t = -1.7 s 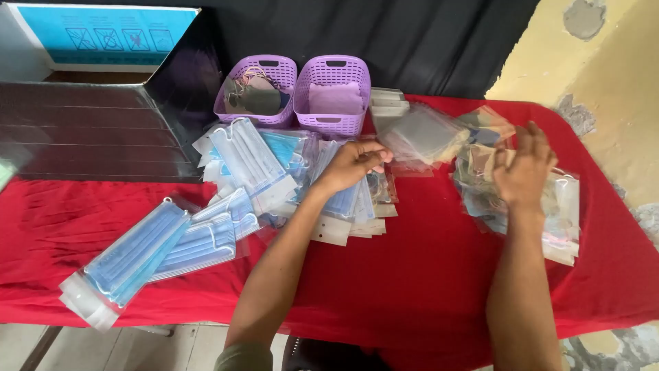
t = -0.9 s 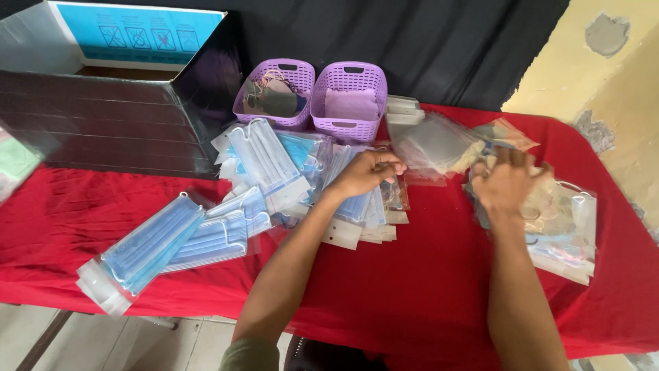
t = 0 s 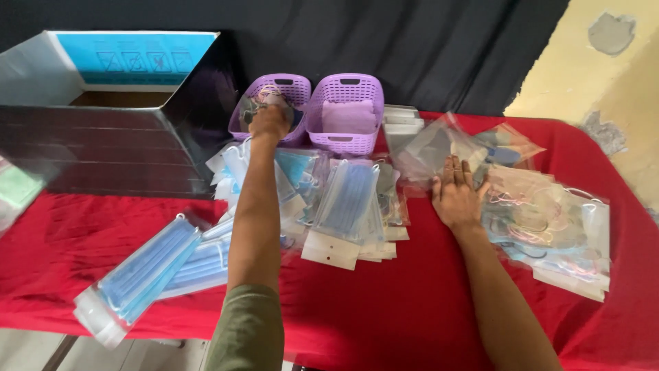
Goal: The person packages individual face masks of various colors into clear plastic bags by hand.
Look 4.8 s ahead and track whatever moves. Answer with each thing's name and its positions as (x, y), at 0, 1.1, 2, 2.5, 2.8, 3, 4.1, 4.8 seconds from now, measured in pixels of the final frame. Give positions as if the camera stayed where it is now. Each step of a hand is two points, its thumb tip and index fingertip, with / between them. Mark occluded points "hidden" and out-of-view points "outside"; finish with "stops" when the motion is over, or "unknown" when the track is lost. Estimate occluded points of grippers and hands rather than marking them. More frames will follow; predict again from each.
pale green face mask: hidden (252, 117) (365, 146) (489, 157) (495, 156) (495, 158) (438, 195) (445, 142)
clear plastic bag: hidden hidden hidden (435, 158) (435, 158) (431, 160) (395, 204) (391, 197)
left hand: (283, 115)/(278, 117) (282, 106)/(279, 106) (381, 120)/(381, 123) (433, 154)/(413, 151) (406, 150)/(403, 146) (402, 144)/(402, 144) (413, 186)/(414, 179) (395, 174)/(392, 162)
right hand: (436, 178)/(449, 158) (432, 180)/(443, 164) (422, 176)/(428, 143) (489, 158)/(496, 156) (500, 161)/(504, 161) (500, 160)/(503, 160) (442, 191)/(443, 180) (459, 138)/(460, 128)

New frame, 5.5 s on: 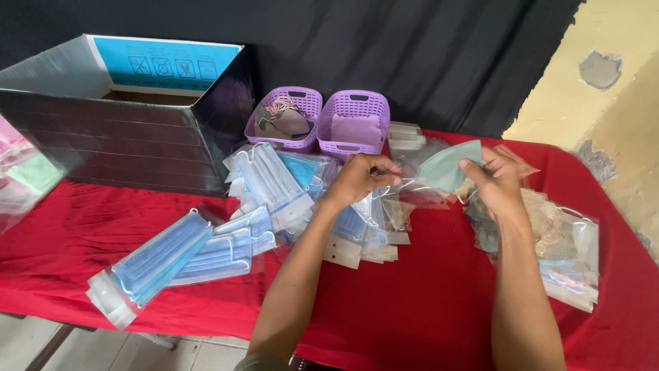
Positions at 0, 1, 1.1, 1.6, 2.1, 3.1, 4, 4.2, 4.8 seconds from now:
pale green face mask: (449, 167) (441, 168) (440, 171) (423, 203) (411, 214) (428, 184) (428, 195) (428, 194) (417, 194)
clear plastic bag: (404, 196) (399, 203) (397, 204) (384, 213) (391, 217) (414, 172) (417, 188) (419, 188) (413, 195)
left hand: (401, 184)/(402, 170) (404, 186)/(404, 176) (404, 186)/(404, 176) (403, 189)/(406, 185) (408, 190)/(405, 191) (397, 166)/(396, 160) (400, 171)/(403, 166) stops
right hand: (459, 161)/(458, 150) (451, 164)/(450, 151) (450, 167)/(448, 156) (429, 195)/(423, 184) (420, 203)/(414, 201) (436, 180)/(446, 160) (437, 188)/(439, 166) (435, 187)/(438, 181) (422, 193)/(425, 185)

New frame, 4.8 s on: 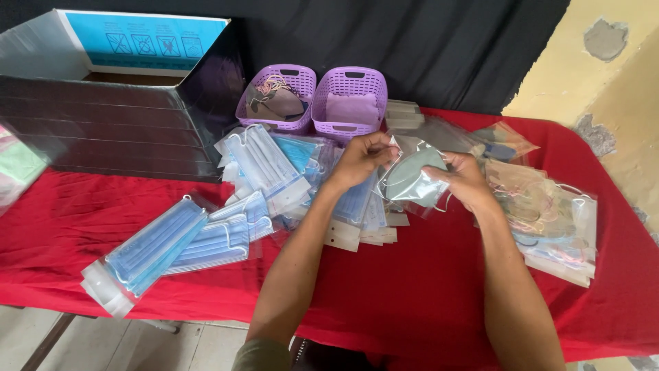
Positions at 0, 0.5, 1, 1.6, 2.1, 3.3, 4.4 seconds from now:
clear plastic bag: (411, 176) (403, 176) (408, 185) (414, 188) (415, 184) (420, 163) (410, 169)
left hand: (397, 153)/(398, 147) (404, 170)/(398, 131) (402, 157)/(404, 151) (410, 168)/(410, 148) (406, 156)/(405, 138) (390, 141)/(394, 134) (408, 150)/(401, 125)
right hand: (420, 174)/(423, 166) (424, 161)/(431, 166) (423, 163)/(434, 172) (418, 162)/(427, 164) (421, 166)/(427, 167) (432, 149)/(450, 149) (422, 155)/(428, 150)

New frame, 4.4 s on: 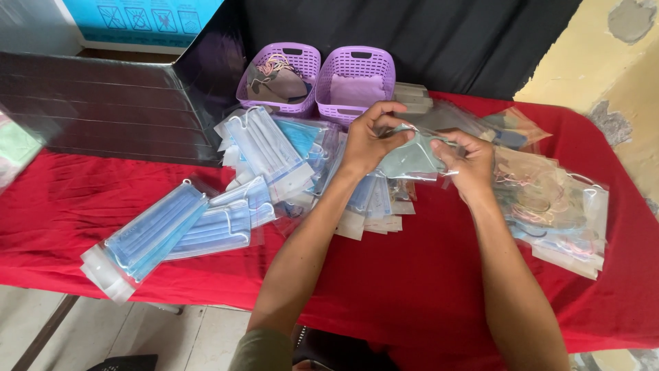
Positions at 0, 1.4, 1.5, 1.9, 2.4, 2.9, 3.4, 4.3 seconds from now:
left hand: (416, 136)/(410, 109) (417, 133)/(414, 108) (417, 131)/(414, 104) (415, 136)/(416, 105) (413, 132)/(413, 101) (408, 132)/(409, 106) (414, 137)/(419, 114) (407, 121)/(409, 114)
right hand: (430, 141)/(437, 136) (413, 150)/(421, 144) (413, 149)/(422, 144) (411, 148)/(419, 145) (413, 146)/(421, 144) (414, 142)/(426, 148) (406, 147)/(409, 146) (417, 139)/(425, 146)

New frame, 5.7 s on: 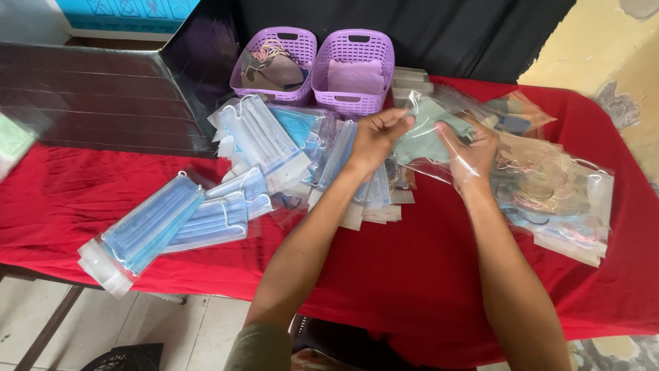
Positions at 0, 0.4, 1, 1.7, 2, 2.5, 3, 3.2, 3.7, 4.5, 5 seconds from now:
pale green face mask: (424, 132) (417, 132) (416, 135) (412, 139) (408, 128) (416, 146) (411, 159) (407, 161) (404, 157) (437, 141) (501, 173)
clear plastic bag: (437, 137) (425, 137) (426, 140) (425, 139) (421, 126) (418, 136) (412, 150) (410, 152) (407, 149) (442, 127) (512, 170)
left hand: (413, 119)/(414, 111) (399, 107)/(406, 108) (401, 107)/(408, 107) (401, 110)/(410, 102) (383, 102)/(391, 92) (410, 120)/(404, 97) (415, 129)/(413, 124) (414, 125)/(414, 121) (414, 122)/(416, 119) (406, 120)/(405, 111) (411, 133)/(413, 127)
right hand: (433, 121)/(444, 129) (436, 122)/(442, 126) (434, 122)/(441, 126) (438, 119)/(448, 116) (501, 107)/(469, 100) (446, 124)/(452, 112) (430, 134)/(438, 125) (434, 130)/(434, 129) (430, 132)/(428, 130) (465, 119)/(467, 114) (558, 144)/(589, 135)

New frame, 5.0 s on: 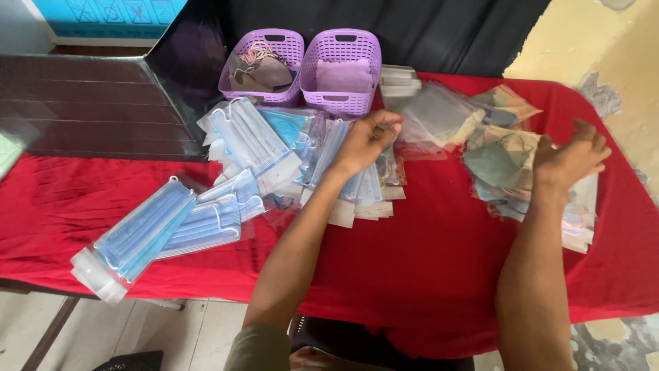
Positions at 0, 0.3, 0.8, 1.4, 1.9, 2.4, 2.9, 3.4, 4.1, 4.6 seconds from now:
pale green face mask: (491, 164) (478, 164) (488, 165) (505, 167) stops
clear plastic bag: (501, 161) (502, 164) (504, 162) (517, 166) stops
clear plastic bag: (432, 116) (432, 116) (432, 116) (432, 116) (438, 114) (435, 119) (428, 122) (423, 125) (421, 128) (426, 124)
left hand: (400, 127)/(402, 122) (401, 137)/(404, 129) (388, 157)/(388, 154) (391, 163)/(390, 155) (391, 162)/(391, 156) (390, 162)/(389, 156) (390, 159)/(393, 147) (398, 138)/(400, 131) (402, 129)/(400, 124) (322, 55)/(326, 60)
right hand: (544, 134)/(573, 123) (481, 131)/(506, 109) (479, 145)/(502, 136) (426, 144)/(435, 127) (430, 145)/(440, 125) (445, 143)/(443, 127) (449, 123)/(451, 122) (441, 121)/(439, 120) (422, 130)/(420, 134) (427, 133)/(424, 137)

